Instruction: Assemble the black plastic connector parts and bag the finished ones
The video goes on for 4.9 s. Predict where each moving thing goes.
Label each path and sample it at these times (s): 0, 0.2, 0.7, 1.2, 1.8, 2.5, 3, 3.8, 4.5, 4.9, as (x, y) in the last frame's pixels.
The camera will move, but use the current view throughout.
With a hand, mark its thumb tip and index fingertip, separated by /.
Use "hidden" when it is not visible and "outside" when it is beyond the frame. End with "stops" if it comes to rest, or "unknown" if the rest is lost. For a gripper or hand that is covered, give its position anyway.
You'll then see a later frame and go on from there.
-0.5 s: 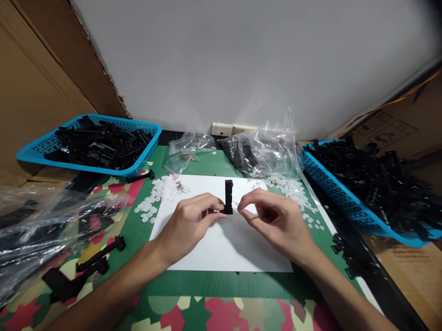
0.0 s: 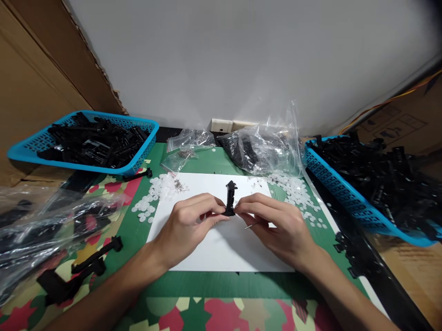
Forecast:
long black plastic connector part: (230, 199) (231, 200) (232, 201) (230, 200) (229, 200) (231, 202) (229, 202) (228, 201) (240, 210) (243, 211)
thin metal pin tool: (249, 226) hidden hidden hidden hidden hidden (273, 247) (278, 246) hidden hidden
left hand: (225, 216)/(222, 218) (226, 216)/(222, 219) (229, 218)/(224, 221) (227, 218)/(219, 223) (229, 218)/(222, 225) (231, 222)/(223, 228) (224, 218)/(221, 230) (223, 217)/(222, 231) (233, 225)/(228, 225) (240, 233)/(234, 207)
right hand: (248, 211)/(236, 217) (251, 209)/(238, 219) (243, 210)/(240, 217) (237, 211)/(238, 218) (241, 211)/(238, 216) (244, 215)/(242, 219) (246, 215)/(237, 219) (245, 220)/(237, 219) (257, 207)/(249, 180) (244, 203)/(242, 209)

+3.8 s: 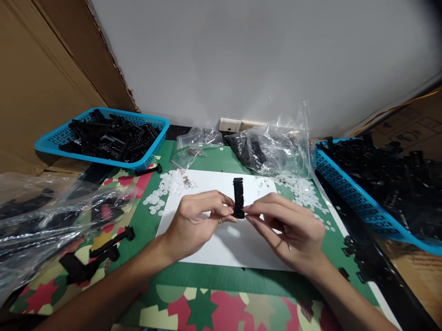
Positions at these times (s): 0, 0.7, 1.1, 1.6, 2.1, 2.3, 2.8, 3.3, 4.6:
long black plastic connector part: (238, 198) (249, 206) (252, 207) (246, 210) (242, 219) (242, 220) (240, 220) (239, 220) (251, 219)
thin metal pin tool: (287, 243) hidden hidden hidden (263, 197) (259, 196) (255, 202) (258, 204) (263, 205)
left hand: (232, 213)/(232, 226) (242, 221)/(236, 221) (248, 229)/(243, 204) (231, 213)/(237, 210) (234, 221)/(237, 222) (235, 222)/(236, 224) (232, 217)/(234, 225) (229, 214)/(235, 226) (234, 218)/(242, 214)
right hand: (254, 216)/(246, 215) (266, 204)/(259, 178) (252, 200)/(251, 207) (266, 182)/(254, 188) (256, 196)/(251, 215) (248, 197)/(247, 217) (245, 203)/(247, 221) (248, 206)/(246, 223) (265, 208)/(261, 209)

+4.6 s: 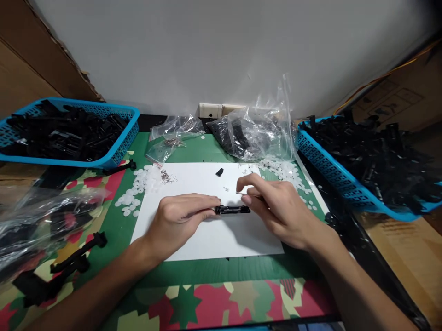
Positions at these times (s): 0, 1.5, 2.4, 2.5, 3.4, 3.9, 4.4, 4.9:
long black plastic connector part: (231, 210) (228, 211) (229, 208) (227, 208) (225, 210) (224, 211) (222, 210) (226, 187)
thin metal pin tool: (243, 193) (229, 212) (240, 194) (240, 197) (226, 202) (232, 197) (231, 199) hidden
left hand: (214, 211)/(221, 205) (209, 208)/(218, 204) (215, 211)/(221, 207) (216, 213)/(222, 207) (215, 212)/(218, 218) (211, 210)/(218, 219) (212, 210)/(221, 216) (203, 198)/(211, 190)
right hand: (244, 196)/(241, 198) (233, 212)/(224, 216) (240, 198)/(241, 202) (238, 197)/(243, 203) (228, 188)/(232, 202) (225, 199)/(230, 209) (227, 204)/(231, 215) (253, 173)/(243, 169)

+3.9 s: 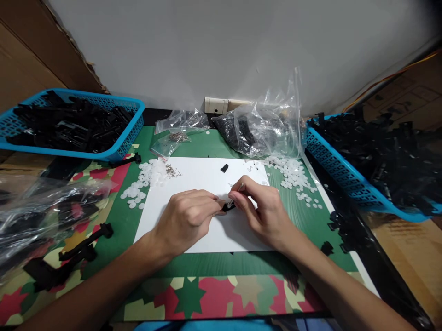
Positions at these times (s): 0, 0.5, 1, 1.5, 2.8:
long black plastic connector part: (229, 206) (228, 205) (233, 182) (253, 166) (313, 156)
left hand: (216, 205)/(223, 214) (217, 205)/(226, 211) (209, 192)/(218, 185) (212, 193)/(225, 178) (216, 204)/(227, 206)
right hand: (232, 193)/(236, 204) (234, 199)/(236, 210) (261, 168)/(250, 165) (277, 164)/(275, 158) (313, 143)/(305, 130)

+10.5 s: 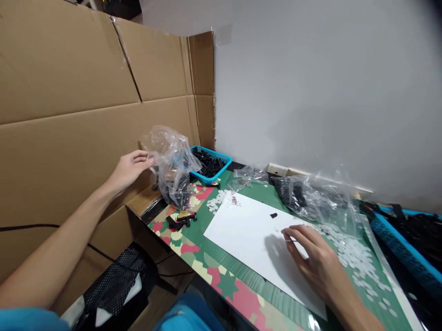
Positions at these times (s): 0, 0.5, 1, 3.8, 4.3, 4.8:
large clear plastic bag of black parts: (171, 166) (171, 168) (169, 169) hidden (145, 194) (141, 199)
thin metal pin tool: (291, 240) (290, 241) (288, 241) (279, 232) stops
left hand: (156, 162)/(154, 157) (150, 166)/(149, 164) (144, 165)/(146, 162) unknown

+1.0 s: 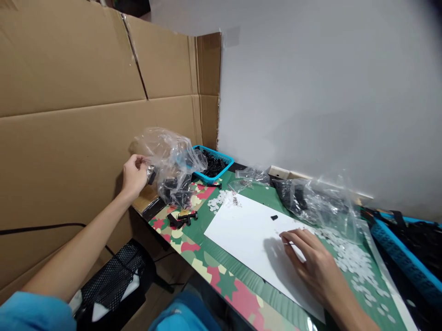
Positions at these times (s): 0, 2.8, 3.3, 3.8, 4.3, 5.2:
large clear plastic bag of black parts: (171, 167) hidden (146, 191) (142, 196) (139, 200) hidden
thin metal pin tool: (288, 243) (279, 234) stops

